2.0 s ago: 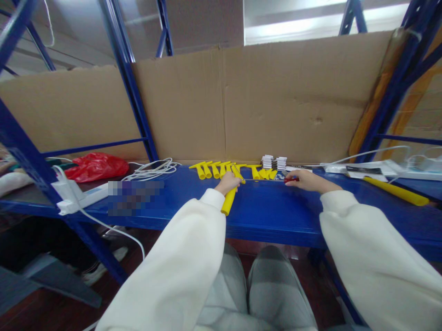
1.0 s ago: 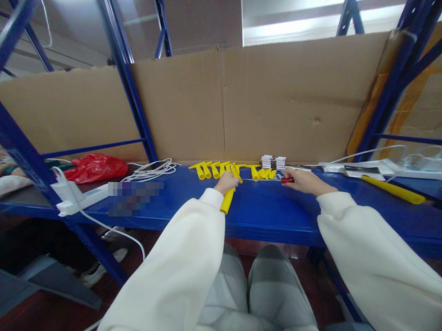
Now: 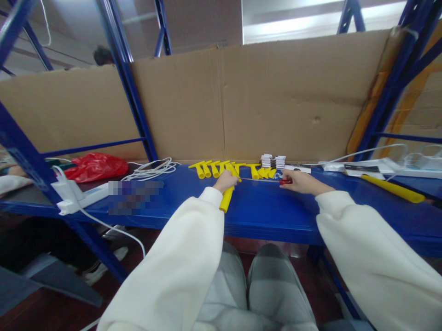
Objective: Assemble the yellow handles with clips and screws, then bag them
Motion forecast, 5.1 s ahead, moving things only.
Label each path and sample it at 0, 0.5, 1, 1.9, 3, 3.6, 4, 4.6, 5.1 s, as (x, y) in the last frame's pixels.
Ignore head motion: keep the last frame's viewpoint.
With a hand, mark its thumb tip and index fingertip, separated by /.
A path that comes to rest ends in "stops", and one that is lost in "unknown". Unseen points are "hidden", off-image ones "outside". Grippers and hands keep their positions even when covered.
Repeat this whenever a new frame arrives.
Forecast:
yellow T-shaped plastic handle: (228, 194) (228, 194) (228, 194) (228, 194) (228, 195) (229, 194) (230, 193) (238, 182) (237, 182)
red-handled screwdriver: (274, 180) (274, 180) (274, 181) (274, 180) (275, 182) (275, 182) (276, 179) (284, 185) (282, 184)
left hand: (236, 181)/(237, 182) (237, 181)/(237, 182) (237, 181)/(237, 182) (236, 181)/(236, 182) (237, 181)/(237, 182) (237, 181)/(237, 181) (240, 178)/(239, 179) (244, 173)/(243, 159) (244, 179)/(246, 168)
right hand: (280, 185)/(283, 183) (280, 184)/(282, 182) (281, 183)/(282, 183) (282, 182)/(282, 180) (280, 184)/(283, 183) (280, 184)/(282, 184) (282, 182)/(281, 182) (290, 188)/(293, 186) (288, 180)/(289, 185)

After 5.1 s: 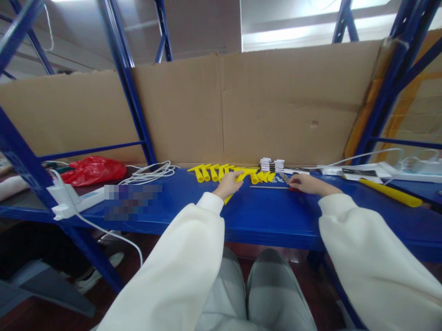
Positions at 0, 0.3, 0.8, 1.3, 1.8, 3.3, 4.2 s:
yellow T-shaped plastic handle: (236, 186) (240, 183) (243, 183) (243, 183) (246, 182) stops
left hand: (243, 182)/(245, 171) (242, 182)/(247, 177) (242, 186)/(249, 181) (243, 185)/(245, 183) (241, 186)/(256, 179) stops
right hand: (287, 184)/(288, 188) (280, 180)/(276, 183) (279, 181)/(277, 184) (279, 182)/(276, 184) (264, 173)/(267, 174) (256, 180)/(258, 180) (256, 184)/(259, 182)

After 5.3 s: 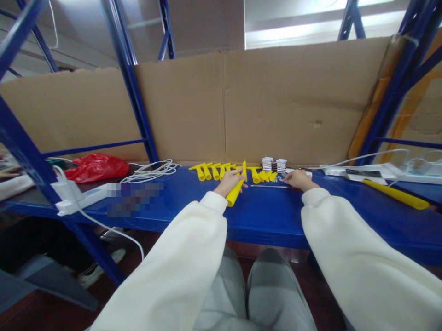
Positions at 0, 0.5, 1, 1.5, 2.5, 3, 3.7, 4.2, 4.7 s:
left hand: (247, 175)/(242, 167) (246, 177)/(242, 167) (253, 179)/(253, 169) (255, 181)/(256, 172) (254, 181)/(255, 173) (256, 180)/(257, 171) (252, 174)/(251, 165) (243, 176)/(240, 168) (243, 177)/(239, 169)
right hand: (285, 181)/(283, 182) (285, 181)/(285, 184) (260, 169)/(263, 172) (257, 171)/(262, 175) (258, 172)/(260, 175) (256, 171)/(259, 175) (259, 162)/(262, 169) (291, 186)/(292, 185) (289, 191)/(290, 190)

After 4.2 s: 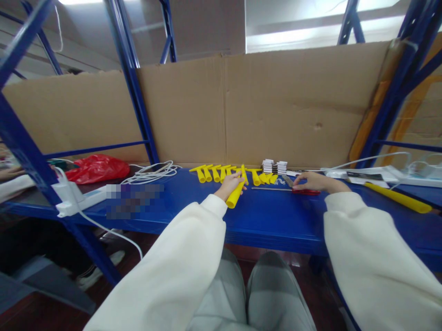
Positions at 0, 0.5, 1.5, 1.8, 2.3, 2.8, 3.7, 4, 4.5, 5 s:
red-handled screwdriver: (285, 190) (284, 190) (281, 177) stops
right hand: (292, 189)/(293, 188) (289, 193)/(291, 192) (287, 182)/(287, 181) (286, 182)/(287, 181) (286, 182)/(286, 181) (287, 182)/(288, 180) (283, 182)/(286, 184) (286, 182)/(290, 180) (284, 185)/(287, 181) (285, 183)/(288, 185)

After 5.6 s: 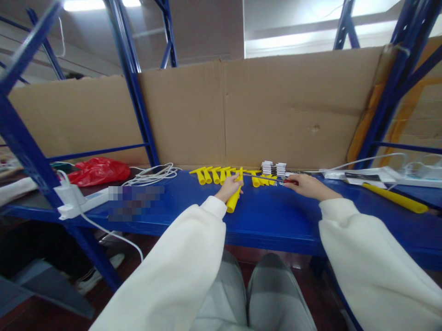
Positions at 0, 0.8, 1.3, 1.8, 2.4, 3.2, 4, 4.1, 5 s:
right hand: (283, 183)/(286, 186) (282, 187)/(286, 185) (281, 188)/(287, 185) (278, 188)/(285, 189) stops

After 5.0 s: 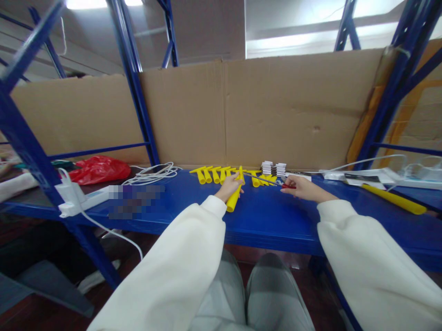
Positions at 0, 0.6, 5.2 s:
red-handled screwdriver: (277, 183) (278, 182) (275, 192)
right hand: (277, 190)/(286, 187) (278, 187)/(284, 189) (280, 164)/(277, 163)

